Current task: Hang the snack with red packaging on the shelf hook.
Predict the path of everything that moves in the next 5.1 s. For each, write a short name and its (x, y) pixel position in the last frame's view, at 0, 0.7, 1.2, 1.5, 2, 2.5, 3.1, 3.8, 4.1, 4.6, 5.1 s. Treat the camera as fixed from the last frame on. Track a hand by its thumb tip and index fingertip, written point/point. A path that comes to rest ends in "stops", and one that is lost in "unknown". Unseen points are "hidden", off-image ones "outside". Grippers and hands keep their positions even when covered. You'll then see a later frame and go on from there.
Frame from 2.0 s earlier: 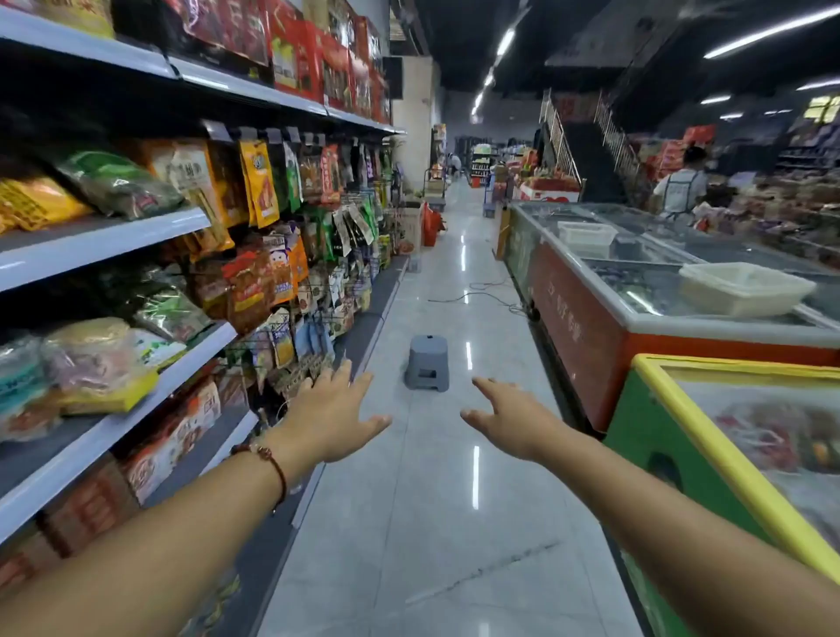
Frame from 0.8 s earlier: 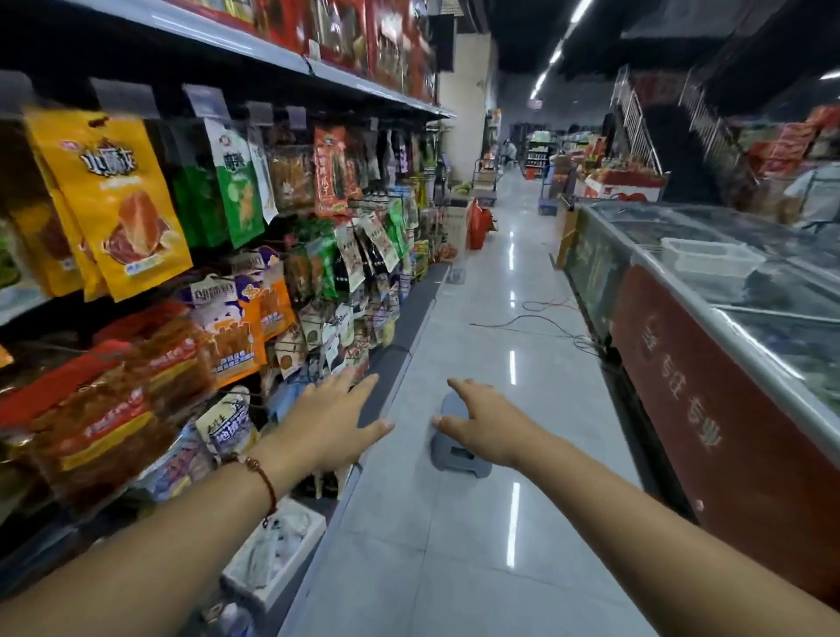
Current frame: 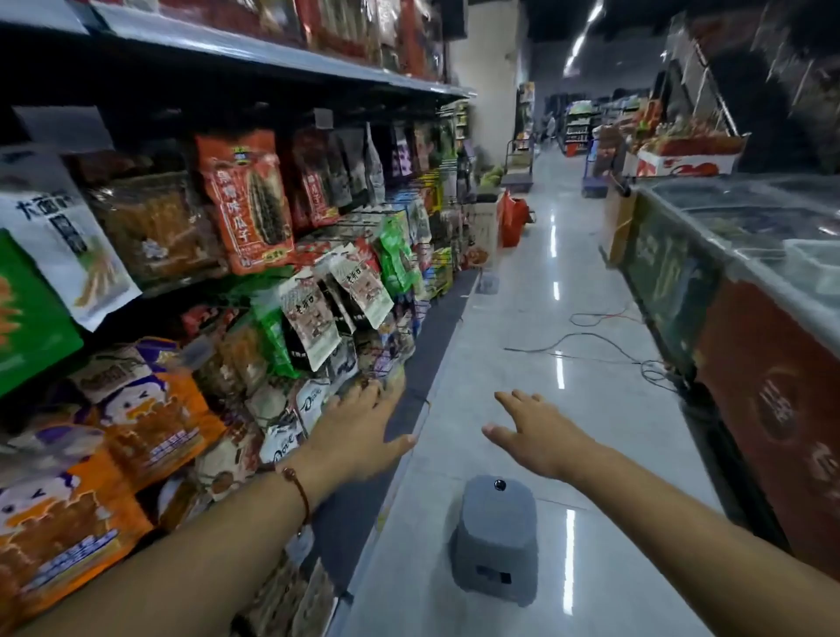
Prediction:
white sunflower seed bag: (310, 319) (310, 319) (310, 319) (310, 319) (309, 321) (313, 319) (346, 328) (395, 328) (417, 308) (430, 287) (405, 273)
left hand: (417, 433)/(399, 378) (353, 323)/(334, 300) (333, 307)/(310, 291) (320, 294)/(294, 276) (291, 293)/(290, 287) (291, 291)/(296, 290) (335, 289)/(335, 294) (380, 291)/(382, 299) (407, 266)/(408, 273) (419, 257)/(425, 255) (400, 252)/(408, 247)
right hand: (483, 422)/(497, 386) (372, 313)/(375, 294) (347, 284)/(336, 263) (336, 276)/(316, 255) (310, 278)/(294, 277) (321, 273)/(316, 277) (343, 278)/(339, 283) (391, 277)/(391, 285) (419, 256)/(415, 262) (429, 233)/(417, 231) (405, 222)/(393, 217)

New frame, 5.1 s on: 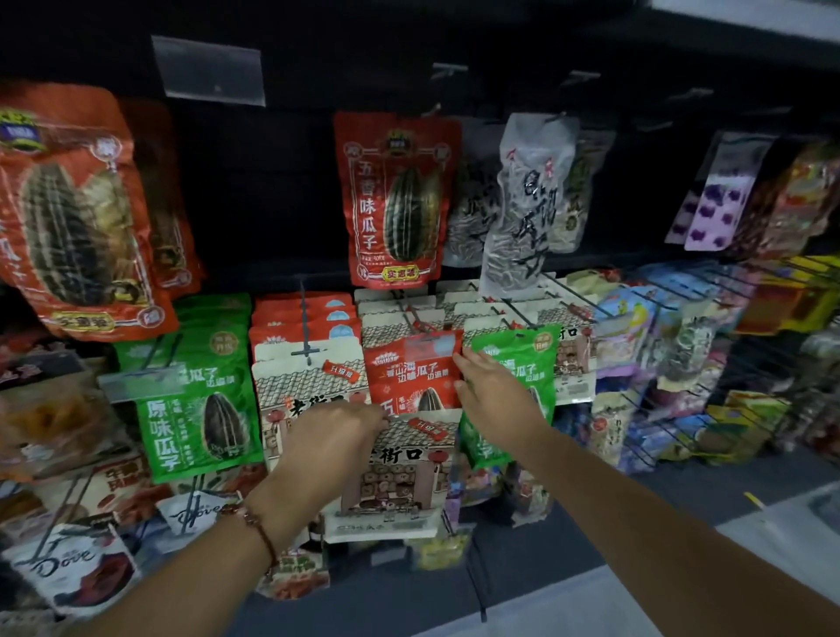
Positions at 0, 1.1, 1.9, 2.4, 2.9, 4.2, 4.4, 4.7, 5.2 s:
white sunflower seed bag: (396, 475) (414, 461) (418, 450) (427, 430) (431, 413) (421, 386) (412, 401) (410, 410) (406, 393)
red sunflower seed bag: (417, 387) (419, 390) (537, 402) (546, 394) (549, 388) (529, 387) (510, 388) (506, 392) (500, 395)
left hand: (365, 443)/(365, 453) (398, 399)/(392, 421) (412, 372)/(405, 389) (404, 350)/(409, 349) (410, 345)/(419, 345) (406, 346)/(417, 352) (411, 348)/(413, 361) (418, 345)/(418, 355) (387, 354)/(399, 348)
right hand: (458, 377)/(457, 348) (436, 356)/(428, 351) (553, 349)/(552, 345) (562, 336)/(559, 332) (553, 325)/(551, 321) (547, 328)/(544, 324) (533, 324)/(528, 323) (522, 332)/(518, 331) (510, 343)/(507, 341)

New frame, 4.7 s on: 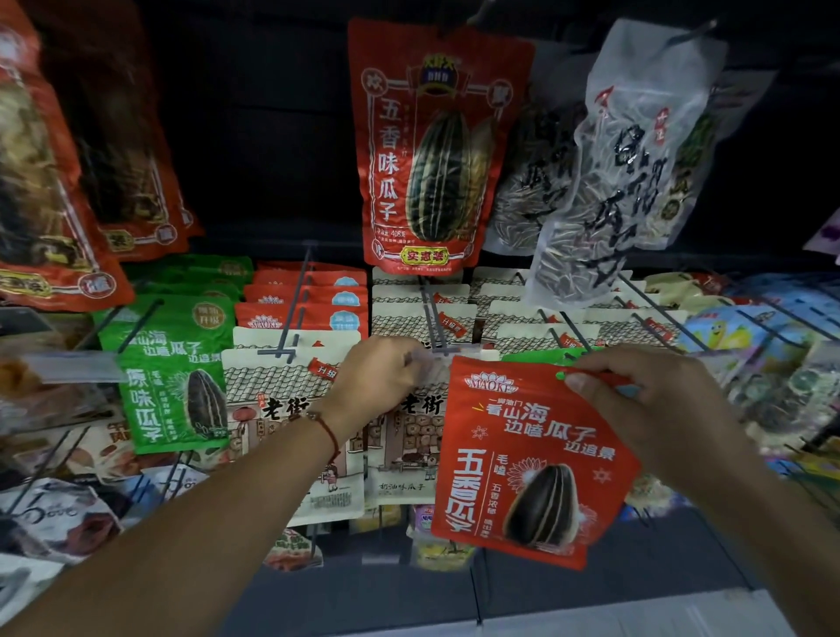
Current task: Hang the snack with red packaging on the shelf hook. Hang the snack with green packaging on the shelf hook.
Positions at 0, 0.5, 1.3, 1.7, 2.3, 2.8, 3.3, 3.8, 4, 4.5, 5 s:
white sunflower seed bag: (409, 433) (412, 406) (425, 391) stops
red sunflower seed bag: (532, 462) (521, 459) (388, 501) (268, 534) (196, 531) (150, 454) (160, 443) (162, 409) stops
left hand: (429, 357)/(428, 369) (392, 358)/(408, 352) (342, 453)/(338, 404) (199, 468)/(193, 472) (120, 465)/(115, 458) (70, 387)/(61, 406) (79, 360)/(99, 352) (100, 426)/(86, 370) (119, 503)/(122, 432) (234, 414)/(228, 353) (270, 412)/(267, 354)
right hand: (571, 380)/(566, 375) (551, 387)/(548, 382) (380, 431)/(376, 425) (239, 458)/(240, 450) (153, 439)/(161, 429) (127, 381)/(148, 379) (148, 353)/(156, 348) (147, 383)/(135, 327) (153, 435)/(157, 365) (317, 412)/(327, 349) (295, 379)/(308, 343)

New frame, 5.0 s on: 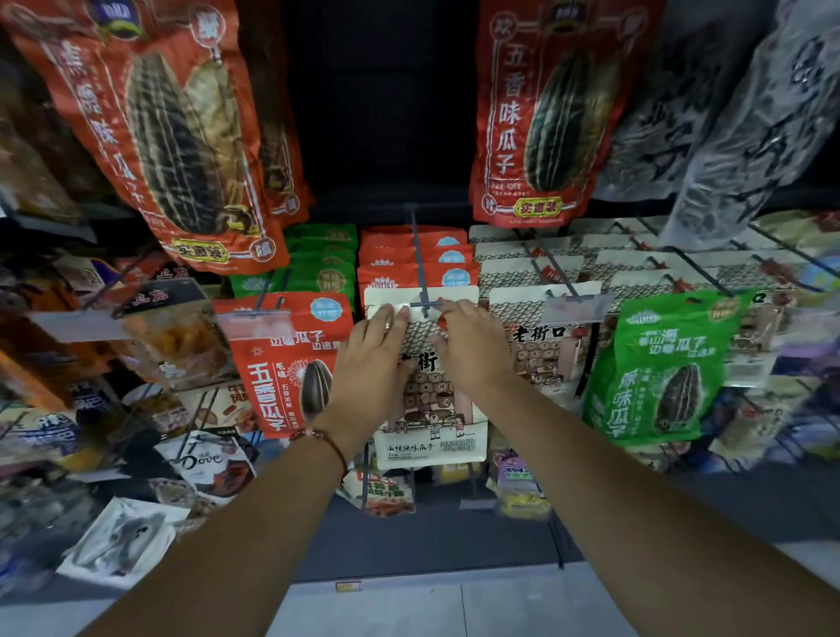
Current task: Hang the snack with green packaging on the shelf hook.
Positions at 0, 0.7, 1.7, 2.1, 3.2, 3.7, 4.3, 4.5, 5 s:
white sunflower seed bag: (428, 385) (432, 411) (577, 461) (705, 432) (686, 389) (685, 364) (676, 353) stops
green sunflower seed bag: (663, 368) (663, 368) (663, 368) (663, 368) outside (818, 458) (777, 448) (742, 456) (559, 485)
left hand: (410, 361)/(402, 308) (432, 369)/(413, 367) (596, 397)/(575, 403) (684, 368)/(682, 394) (704, 314)/(685, 327) (687, 299)/(685, 300) (667, 303)/(665, 282) (711, 338)/(713, 305) (564, 433)/(544, 430)
right hand: (431, 330)/(437, 297) (435, 359)/(441, 352) (616, 408)/(610, 405) (747, 309)/(740, 269) outside outside outside (817, 392)/(803, 400) (586, 428)/(580, 430)

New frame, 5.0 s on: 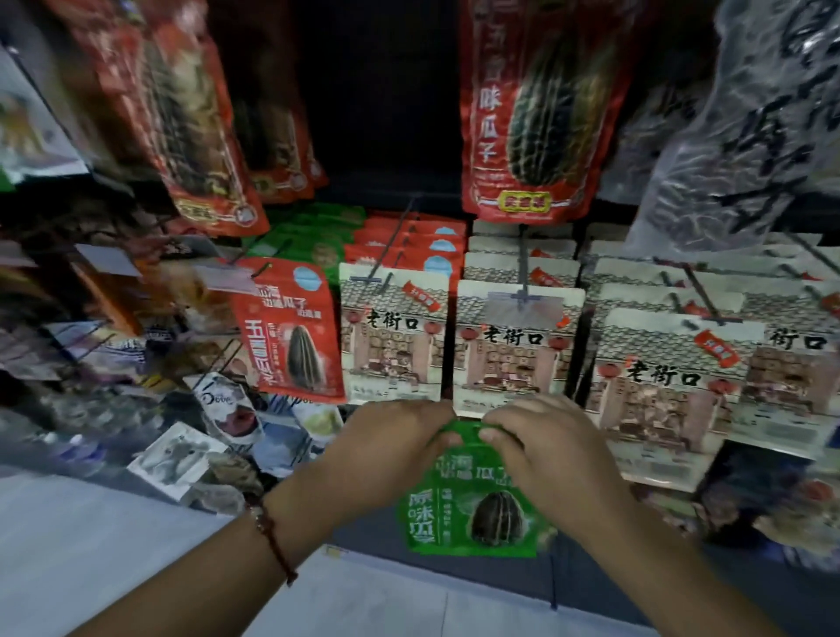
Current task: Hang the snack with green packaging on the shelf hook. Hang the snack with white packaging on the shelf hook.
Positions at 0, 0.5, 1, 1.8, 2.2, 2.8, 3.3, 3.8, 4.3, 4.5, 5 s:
green sunflower seed bag: (472, 493) (317, 443) (332, 444) (337, 404) (355, 387) (379, 364) (396, 348) stops
white sunflower seed bag: (392, 335) (392, 335) (390, 336) (393, 358) (408, 380) (433, 419) (457, 458) (514, 465) (813, 489) (803, 474) (828, 441)
left hand: (459, 432)/(449, 426) (277, 366)/(271, 381) (283, 387)/(282, 393) (278, 328)/(290, 338) unknown
right hand: (482, 432)/(482, 434) (361, 304)/(370, 293) (399, 286)/(399, 284) (393, 306)/(398, 319) unknown

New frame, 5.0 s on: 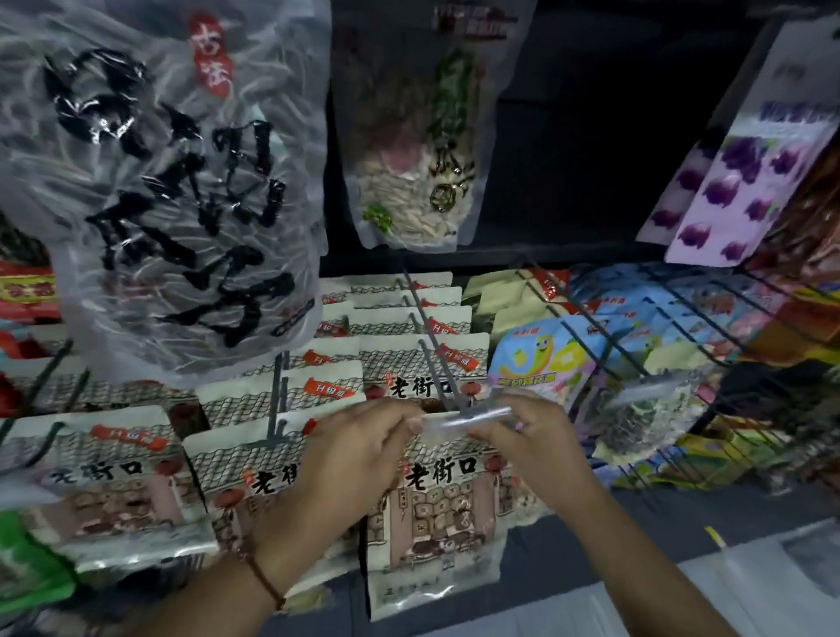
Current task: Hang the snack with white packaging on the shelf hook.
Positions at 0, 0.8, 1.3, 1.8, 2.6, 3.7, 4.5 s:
white sunflower seed bag: (436, 512) (449, 463) (437, 458) stops
blue banana candy bag: (541, 368) (541, 368) (541, 368) (541, 368) (541, 368) (582, 422) (656, 470)
left hand: (415, 422)/(425, 412) (406, 402)/(410, 394) (400, 441)/(387, 376) (474, 543)/(455, 470) (545, 395)/(537, 331) (566, 411)/(575, 411) (677, 448)/(660, 458)
right hand: (474, 425)/(463, 428) (460, 388)/(467, 394) (470, 394)/(459, 360) (527, 470)/(538, 403) (624, 366)/(616, 301) (658, 381)/(636, 373) (792, 415)/(763, 392)

